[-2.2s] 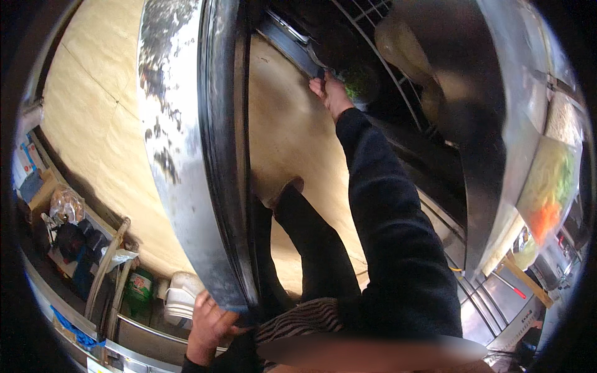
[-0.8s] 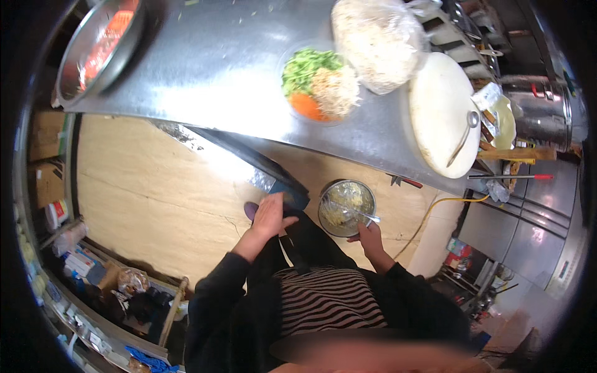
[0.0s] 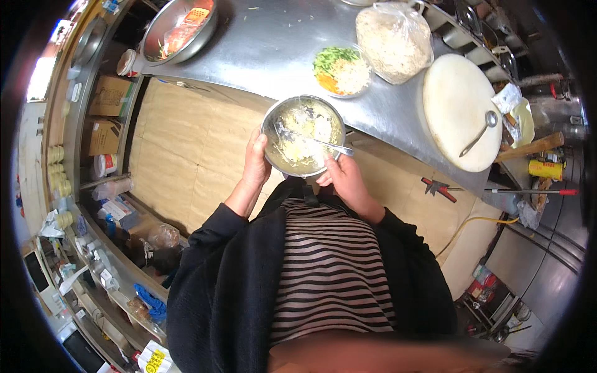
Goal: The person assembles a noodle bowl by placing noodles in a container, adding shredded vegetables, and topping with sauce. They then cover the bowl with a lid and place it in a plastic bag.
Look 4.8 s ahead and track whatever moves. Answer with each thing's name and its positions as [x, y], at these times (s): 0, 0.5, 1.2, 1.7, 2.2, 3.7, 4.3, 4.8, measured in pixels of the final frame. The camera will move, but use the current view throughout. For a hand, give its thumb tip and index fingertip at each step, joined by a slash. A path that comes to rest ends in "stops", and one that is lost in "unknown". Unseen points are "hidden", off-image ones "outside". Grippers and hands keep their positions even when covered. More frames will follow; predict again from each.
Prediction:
steel bowl of minced garlic: [302, 136] [274, 102] [279, 75] [281, 72] [283, 75] [268, 77] [263, 77] [262, 78]
thin metal garlic spoon: [317, 142] [270, 104] [310, 70] [314, 67] [307, 79] [362, 85] [353, 86] [356, 65]
left hand: [261, 133]/[270, 120] [233, 94]/[246, 90] [243, 65]/[244, 61] [246, 62]/[246, 56] [256, 64]/[247, 57] [234, 68]/[235, 68] [227, 70]/[230, 70] [226, 72]/[229, 72]
right hand: [327, 156]/[324, 153] [304, 123]/[301, 108] [343, 87]/[341, 80] [345, 81]/[339, 69] [334, 82]/[332, 82] [389, 98]/[382, 98] [382, 97]/[373, 97] [384, 81]/[379, 79]

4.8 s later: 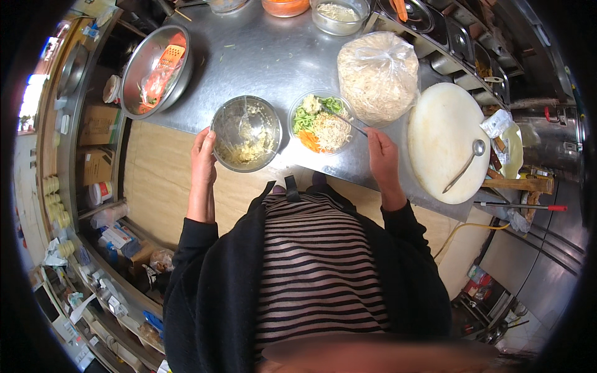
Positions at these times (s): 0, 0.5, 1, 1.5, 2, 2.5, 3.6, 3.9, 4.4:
stainless steel fridge door: hidden hidden hidden hidden hidden hidden [292, 145] [290, 144] [287, 174]
steel bowl of minced garlic: [246, 133] [246, 135] [248, 136] [249, 136] [246, 136] [226, 176] [301, 187] [310, 198] [310, 227]
thin metal garlic spoon: [340, 117] [326, 125] [336, 121] [332, 130] [298, 141] [251, 174] [309, 182] [320, 191] hidden
left hand: [210, 133]/[212, 127] [210, 134]/[212, 129] [213, 136]/[214, 130] [213, 135]/[215, 130] [207, 139]/[217, 134] [194, 181]/[207, 170] [277, 219]/[272, 210] [307, 194]/[302, 176] [303, 223]/[299, 211]
right hand: [370, 135]/[364, 132] [353, 154]/[349, 141] [362, 150]/[360, 139] [361, 158]/[358, 148] [339, 162]/[333, 153] [271, 185]/[275, 174] [310, 192]/[312, 191] [325, 203]/[329, 197] [330, 214]/[332, 208]

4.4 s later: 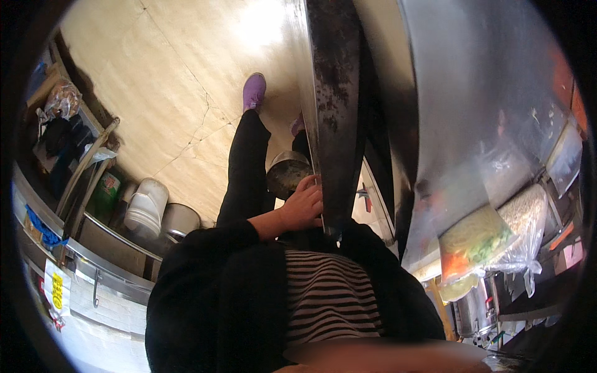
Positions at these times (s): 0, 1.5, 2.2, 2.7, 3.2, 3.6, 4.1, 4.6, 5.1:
stainless steel fridge door: [326, 103] [269, 93] hidden hidden hidden hidden hidden hidden hidden
clear plastic bowl of noodles and vegetables: [476, 242] [476, 242] [476, 242] [354, 156] [346, 184] [400, 267] [111, 302] [36, 256] hidden
left hand: [326, 219]/[332, 201] [259, 223]/[268, 196] [283, 163]/[299, 150] [237, 246]/[251, 222] [257, 302]/[274, 294] outside [162, 284]/[164, 281] [68, 271]/[72, 272] [36, 241]/[38, 240]
right hand: [324, 184]/[329, 176] [345, 68]/[347, 69] [258, 229]/[258, 213] [387, 269]/[391, 229] [399, 283]/[404, 242] unknown

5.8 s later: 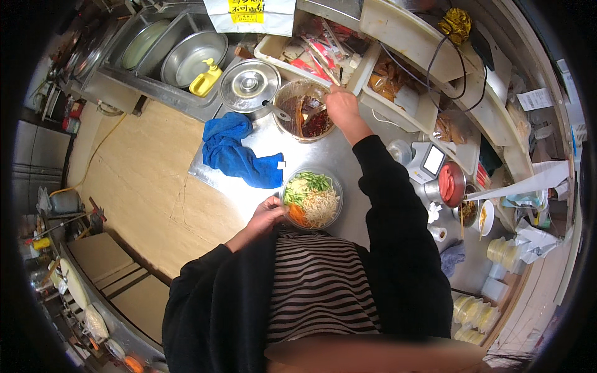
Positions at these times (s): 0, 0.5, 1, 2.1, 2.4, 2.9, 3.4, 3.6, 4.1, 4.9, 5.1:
clear plastic bowl of noodles and vegetables: [312, 199] [314, 196] [314, 186] [316, 181] stops
metal chili sauce spoon: [319, 105] [325, 97] [319, 99] [324, 123] [317, 121] [315, 125] [325, 121] [327, 119] [328, 122] [330, 174] [332, 175]
left hand: [287, 208]/[283, 206] [289, 206]/[285, 206] [292, 200]/[288, 199] [268, 138]/[269, 142] [274, 128]/[273, 138] [277, 128]/[274, 139] [277, 127]/[274, 138] [276, 126]/[274, 138] [276, 126]/[273, 137] stops
right hand: [333, 101]/[331, 102] [341, 100]/[341, 102] [336, 101]/[335, 102] [334, 113]/[335, 114] [327, 113]/[327, 115] [328, 115]/[326, 118] [339, 116]/[337, 116] [342, 115]/[339, 115] [346, 120]/[345, 121] [346, 200]/[344, 191] [350, 204]/[348, 193]

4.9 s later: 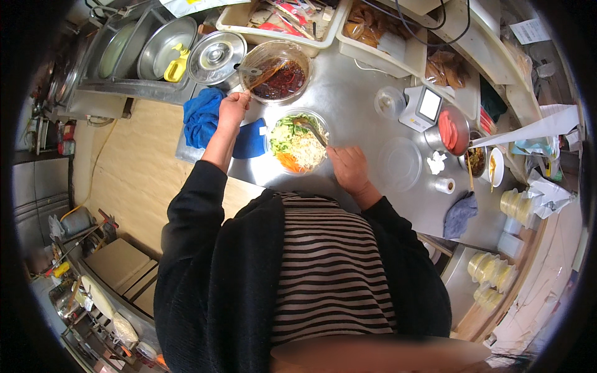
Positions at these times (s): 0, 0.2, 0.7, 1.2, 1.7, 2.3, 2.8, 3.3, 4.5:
clear plastic bowl of noodles and vegetables: [298, 143] [298, 143] [298, 143] [298, 143] [298, 143] [298, 143] [298, 143] [327, 144] [399, 168]
metal chili sauce spoon: [314, 132] [315, 133] [316, 134] [315, 133] [315, 134] [313, 87] [308, 81] hidden hidden
clear round plastic lid: [397, 164] [397, 164] [397, 164] [397, 164] [397, 164] [397, 164] [397, 164] [411, 166] [397, 164]
left hand: [248, 91]/[251, 102] [248, 90]/[251, 101] [248, 88]/[251, 100] [248, 89]/[251, 100] [248, 89]/[251, 100] [253, 122]/[257, 128] [261, 138]/[263, 142] [284, 137]/[283, 139] [367, 148]/[365, 154]
right hand: [335, 158]/[331, 148] [340, 162]/[335, 150] [339, 164]/[335, 152] [340, 161]/[335, 151] [341, 163]/[335, 153] [333, 101]/[332, 95] [352, 125]/[360, 125] [395, 183]/[398, 181] [421, 160]/[416, 161]

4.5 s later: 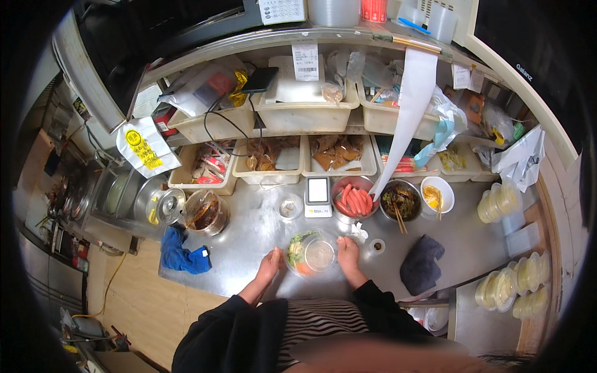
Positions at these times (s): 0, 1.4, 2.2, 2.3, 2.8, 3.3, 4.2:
left hand: [276, 248]/[285, 254] [290, 258]/[286, 258] stops
right hand: [341, 238]/[340, 242] [330, 234]/[334, 238] stops

